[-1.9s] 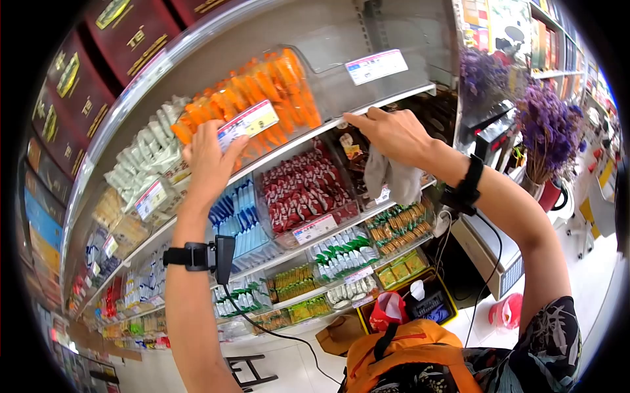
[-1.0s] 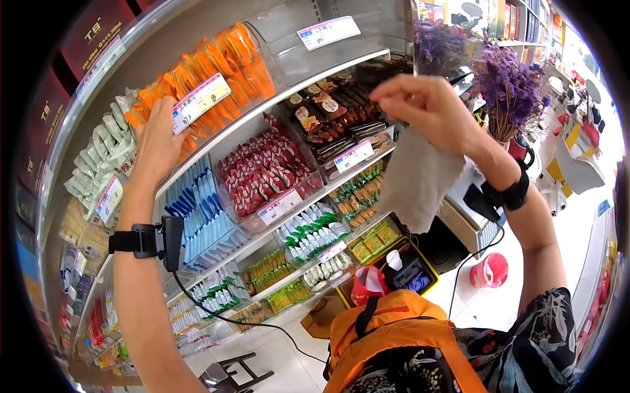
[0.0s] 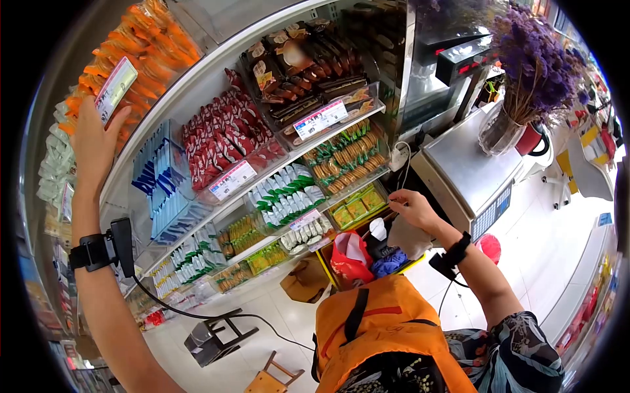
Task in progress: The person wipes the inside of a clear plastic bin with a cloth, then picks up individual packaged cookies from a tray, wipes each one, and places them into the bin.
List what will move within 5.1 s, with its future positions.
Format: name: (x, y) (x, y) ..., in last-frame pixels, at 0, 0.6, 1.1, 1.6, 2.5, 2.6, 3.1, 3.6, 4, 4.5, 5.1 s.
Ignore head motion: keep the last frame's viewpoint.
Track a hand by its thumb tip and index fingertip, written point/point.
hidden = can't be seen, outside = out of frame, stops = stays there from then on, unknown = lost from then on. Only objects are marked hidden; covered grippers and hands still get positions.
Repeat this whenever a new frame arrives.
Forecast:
gray cleaning cloth: (408, 236) (362, 227) (360, 208) (372, 198) (376, 179) (379, 177) (390, 201) (401, 262) (392, 305) (334, 363) (312, 382)
clear tray full of packaged cookies: (346, 157) (346, 157) (346, 157) (350, 163) (348, 159) (349, 154) (348, 166) (373, 195) (380, 235) (293, 320) (233, 358)
left hand: (124, 105)/(102, 107) (125, 106)/(101, 103) (106, 124)/(82, 113) (221, 247)/(216, 241) (340, 176)/(341, 178) (350, 176)/(345, 175) (351, 199)/(350, 203) (369, 258)/(370, 258) (360, 295)/(364, 295) (300, 355)/(305, 356) (284, 387)/(284, 392)
right hand: (392, 204)/(393, 198) (346, 194)/(356, 200) (354, 172)/(362, 184) (376, 181)/(375, 179) (384, 168)/(378, 158) (384, 158)/(380, 156) (396, 179)/(391, 181) (411, 242)/(409, 246) (406, 287)/(403, 289) (348, 351)/(348, 350) (308, 365)/(311, 367)

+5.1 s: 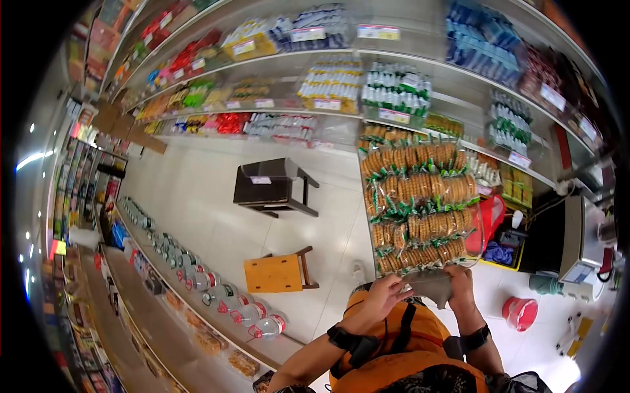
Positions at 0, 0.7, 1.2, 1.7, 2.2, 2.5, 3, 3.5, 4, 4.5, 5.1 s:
gray cleaning cloth: (431, 287) (286, 262) (273, 249) (275, 256) (278, 258) (279, 253) (292, 226) (287, 207) (291, 215) (279, 203) (281, 205)
clear tray full of packaged cookies: (418, 201) (262, 213) (264, 208) (270, 214) (274, 214) (269, 210) (280, 186) (282, 169) (287, 173) (279, 165) (278, 168)
clear plastic bin with price label: (266, 169) (266, 169) (266, 169) (266, 169) (280, 151) (258, 150) (222, 173) (239, 182) stops
left hand: (396, 276)/(391, 283) (258, 258)/(259, 258) (254, 244)/(258, 242) (232, 239)/(234, 239) (253, 161)/(251, 161) (232, 158)/(233, 159) (202, 187)/(203, 189) (219, 195)/(220, 193) (219, 197)/(220, 191) (215, 192)/(218, 184) (216, 196)/(218, 185)
right hand: (447, 266)/(445, 270) (290, 248)/(297, 252) (280, 240)/(284, 244) (280, 246)/(290, 247) (283, 247)/(286, 249) (286, 242)/(287, 243) (297, 216)/(300, 216) (289, 197)/(293, 201) (296, 200)/(299, 206) (284, 193)/(286, 194) (285, 189)/(288, 192)

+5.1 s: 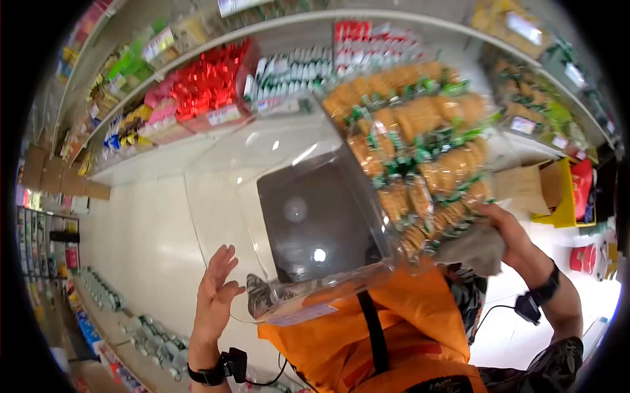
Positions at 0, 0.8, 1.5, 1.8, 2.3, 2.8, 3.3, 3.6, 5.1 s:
gray cleaning cloth: (472, 249) (486, 279) (271, 238) (269, 212) (277, 263) (324, 201) (279, 292) (243, 323) (490, 227)
clear tray full of packaged cookies: (413, 155) (425, 159) (423, 141) stops
clear plastic bin with price label: (285, 211) (286, 230) (280, 226) (273, 221) (278, 219) (288, 214) (284, 212) (290, 208) (300, 252)
left hand: (232, 286)/(223, 247) (229, 276)/(198, 247) (217, 270)/(205, 243) (224, 275)/(207, 243) (224, 271)/(205, 240) (225, 278)/(205, 241) (226, 277)/(206, 240) (226, 274)/(206, 240) outside/(305, 366)
right hand: (482, 204)/(471, 210) (505, 239)/(485, 238) (260, 242)/(250, 218) (266, 229)/(245, 207) (294, 310)/(289, 302) (314, 193)/(315, 183) (304, 284)/(302, 278) (259, 323)/(253, 306) (507, 175)/(498, 177)

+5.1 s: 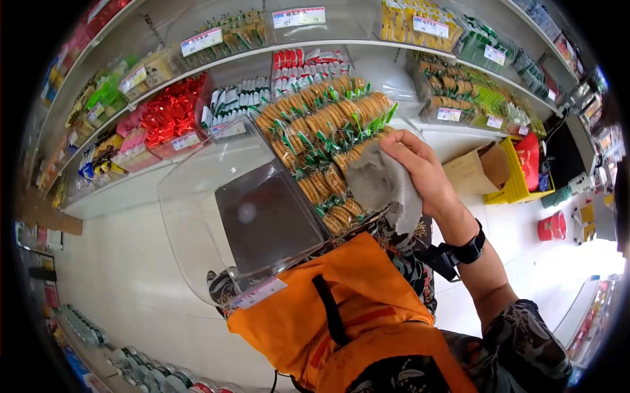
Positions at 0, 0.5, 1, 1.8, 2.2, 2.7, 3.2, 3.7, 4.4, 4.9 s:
gray cleaning cloth: (384, 184) (400, 203) (393, 187) (365, 191) (379, 200) (369, 233) (360, 235) (355, 240) (342, 238) (340, 239)
green-trimmed cookie packet: (335, 181) (335, 181) (335, 181) (309, 134) (344, 135) (311, 175) (320, 180) (289, 162) stops
left hand: (236, 300)/(229, 261) (251, 294)/(244, 265) unknown
right hand: (386, 141)/(382, 146) (371, 178)/(373, 162) (360, 150)/(366, 140) (321, 159)/(326, 111) (363, 134)/(346, 124) (343, 177)/(326, 156) (347, 178)/(337, 160) (324, 189)/(312, 169) (322, 178)/(313, 170) (322, 177)/(312, 168)

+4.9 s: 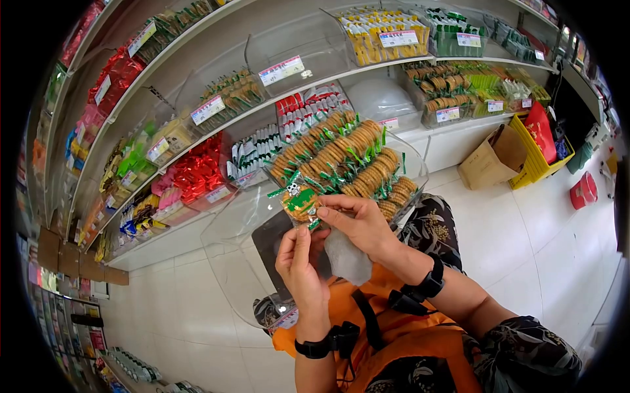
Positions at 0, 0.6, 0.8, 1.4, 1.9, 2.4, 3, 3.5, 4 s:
gray cleaning cloth: (348, 257) (347, 257) (347, 257) (347, 257) (351, 263) (345, 223) (358, 227) (358, 233) (355, 231)
green-trimmed cookie packet: (300, 203) (302, 201) (302, 202) (301, 203) (284, 250) (282, 250) (287, 247) stops
left hand: (299, 229)/(309, 226) (299, 227)/(310, 224) (299, 228)/(309, 224) (299, 230)/(305, 225) (268, 242)/(271, 228) (268, 244)/(273, 231) (270, 240)/(275, 224) (272, 237)/(269, 217) (275, 236)/(268, 215)
right hand: (322, 212)/(316, 205) (323, 211)/(317, 203) (323, 211)/(318, 202) (322, 213)/(317, 202) (312, 236)/(308, 222) (311, 192)/(318, 186) (326, 193)/(323, 191) (322, 199)/(317, 196) (323, 199)/(314, 193)

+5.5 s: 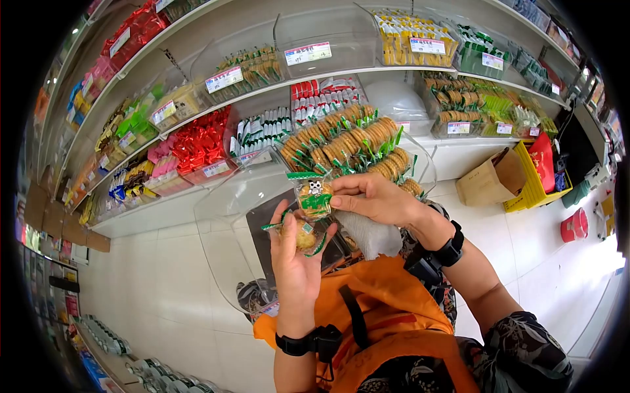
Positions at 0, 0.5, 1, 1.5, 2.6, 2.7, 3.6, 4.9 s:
gray cleaning cloth: (372, 236) (381, 233) (372, 242) (390, 210) (285, 272) (298, 261) (318, 260) (318, 262)
green-trimmed cookie packet: (300, 235) (308, 237) (312, 233) (257, 248) (273, 259) (275, 260) (245, 221) (237, 221)
green-trimmed cookie packet: (314, 196) (323, 196) (322, 207) (247, 237) (262, 243) (264, 244) (239, 215) (233, 218)
left hand: (287, 216)/(287, 201) (293, 218)/(294, 201) (295, 215)/(290, 202) (240, 236)/(247, 232) (262, 237)/(277, 223) (260, 233)/(275, 224) (245, 214)/(225, 218) (243, 238)/(255, 224)
right hand: (333, 202)/(322, 197) (341, 198)/(326, 193) (337, 214)/(330, 192) (364, 182)/(363, 175) (283, 244)/(264, 234) (289, 230)/(276, 223) (313, 241)/(308, 232) (321, 249)/(316, 242)

